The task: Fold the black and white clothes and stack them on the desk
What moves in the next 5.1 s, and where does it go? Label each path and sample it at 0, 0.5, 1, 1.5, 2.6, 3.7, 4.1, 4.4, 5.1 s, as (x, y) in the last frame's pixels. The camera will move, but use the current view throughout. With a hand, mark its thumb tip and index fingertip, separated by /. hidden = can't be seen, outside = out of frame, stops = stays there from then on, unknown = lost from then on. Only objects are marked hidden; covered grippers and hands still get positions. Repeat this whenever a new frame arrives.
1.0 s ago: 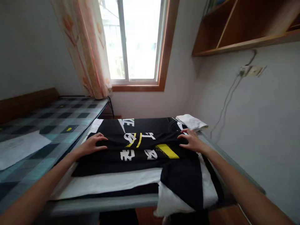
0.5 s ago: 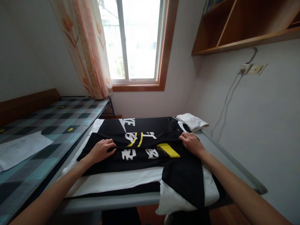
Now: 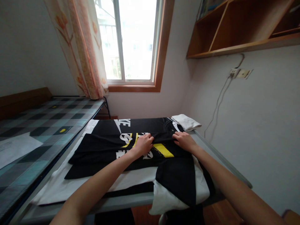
left hand: (152, 143)/(152, 142) (150, 147)/(151, 145) (114, 142)/(112, 133) (88, 152)/(92, 150) unknown
right hand: (175, 140)/(174, 139) (180, 141)/(177, 142) (142, 138)/(142, 131) (140, 149)/(137, 143) (146, 139)/(146, 133) (149, 139)/(150, 132) (159, 137)/(162, 131) (171, 131)/(174, 130) (175, 131)/(177, 130)

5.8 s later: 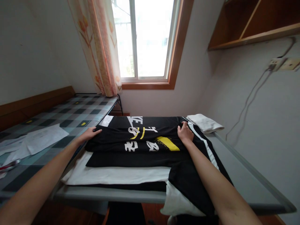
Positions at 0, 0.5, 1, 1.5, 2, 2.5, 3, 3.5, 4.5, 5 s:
black T-shirt with yellow and white print: (142, 139) (147, 139) (154, 140) (153, 140) (154, 140) (155, 140) (155, 140) (155, 139) (145, 140) (147, 138)
left hand: (103, 129)/(101, 130) (129, 127)/(127, 122) (141, 134)/(139, 127) (147, 130)/(145, 127) (149, 136)/(147, 130) (149, 136)/(147, 130) (149, 136)/(147, 130) (150, 137)/(151, 130) (146, 135)/(151, 134) unknown
right hand: (180, 126)/(182, 123) (178, 127)/(180, 122) (176, 129)/(177, 124) (157, 136)/(156, 128) (173, 133)/(175, 128) (179, 130)/(183, 127) (181, 129)/(183, 129) (179, 124)/(180, 123) (158, 146)/(157, 135) (157, 149)/(154, 147)

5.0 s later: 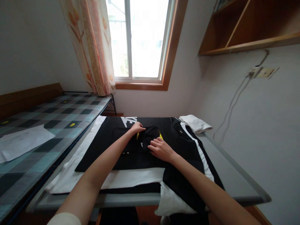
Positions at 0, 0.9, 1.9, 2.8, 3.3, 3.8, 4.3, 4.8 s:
black T-shirt with yellow and white print: (142, 139) (139, 140) (136, 140) (155, 139) (154, 139) (153, 140) (154, 140) (156, 139)
right hand: (151, 150)/(148, 148) (144, 148)/(143, 135) (156, 133)/(157, 131) (158, 132)/(156, 129) (156, 141)/(154, 132) (148, 133)/(148, 128) (158, 135)/(160, 130) (163, 142)/(165, 138)

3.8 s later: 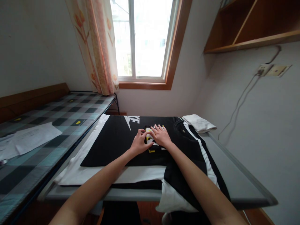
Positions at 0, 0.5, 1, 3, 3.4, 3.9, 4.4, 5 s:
black T-shirt with yellow and white print: (155, 139) (156, 138) (158, 138) (201, 121) stops
black Nike T-shirt: (141, 156) (141, 156) (141, 156) (141, 156) (141, 156) (141, 156) (150, 139) (145, 133)
white T-shirt: (134, 174) (134, 174) (134, 174) (134, 174) (134, 174) (134, 174) (135, 175) (134, 158)
plain black T-shirt: (142, 184) (142, 184) (142, 184) (142, 184) (142, 184) (142, 184) (143, 186) (138, 169)
left hand: (153, 144)/(151, 133) (155, 153)/(152, 134) (152, 142)/(151, 135) (155, 148)/(156, 147) (155, 147)/(156, 147) (139, 136)/(135, 129) (120, 136)/(115, 129) unknown
right hand: (150, 132)/(151, 127) (161, 134)/(162, 130) (165, 141)/(167, 137) (204, 123)/(215, 118) (192, 126)/(195, 120) (176, 137)/(178, 131) (175, 142)/(175, 135) (168, 134)/(169, 128)

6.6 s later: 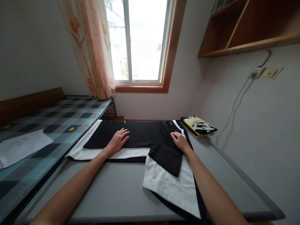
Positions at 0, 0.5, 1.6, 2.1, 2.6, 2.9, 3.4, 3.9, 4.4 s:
left hand: (128, 137)/(130, 133) (152, 157)/(161, 154) (155, 142)/(154, 144) (157, 145)/(157, 146) (156, 145)/(157, 138) (156, 145)/(157, 138) (138, 150)/(140, 139) (109, 141)/(108, 133) (107, 145)/(106, 136)
right hand: (171, 135)/(169, 134) (173, 134)/(170, 135) (176, 135)/(175, 132) (177, 135)/(175, 134) (178, 134)/(177, 133) (159, 139)/(158, 133) (166, 144)/(165, 137) (172, 144)/(180, 133) (174, 148)/(181, 136)

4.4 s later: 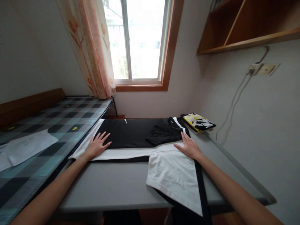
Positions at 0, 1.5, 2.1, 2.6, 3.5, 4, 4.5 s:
black Nike T-shirt: (139, 133) (139, 137) (139, 136) (139, 136) (139, 142) (138, 141) (139, 130)
white T-shirt: (132, 153) (133, 161) (134, 158) (133, 158) (132, 177) (136, 164) (136, 164)
plain black T-shirt: (137, 159) (138, 167) (139, 165) (139, 165) (140, 182) stops
left hand: (111, 142)/(110, 133) (93, 151)/(96, 141) (101, 150)/(104, 138) (101, 150)/(106, 140) (84, 162)/(95, 152) (82, 152)/(87, 151) unknown
right hand: (175, 144)/(182, 132) (180, 146)/(181, 138) (176, 144)/(180, 133) (176, 146)/(180, 135) (187, 155)/(185, 145) (189, 145)/(185, 145) (176, 128)/(178, 130)

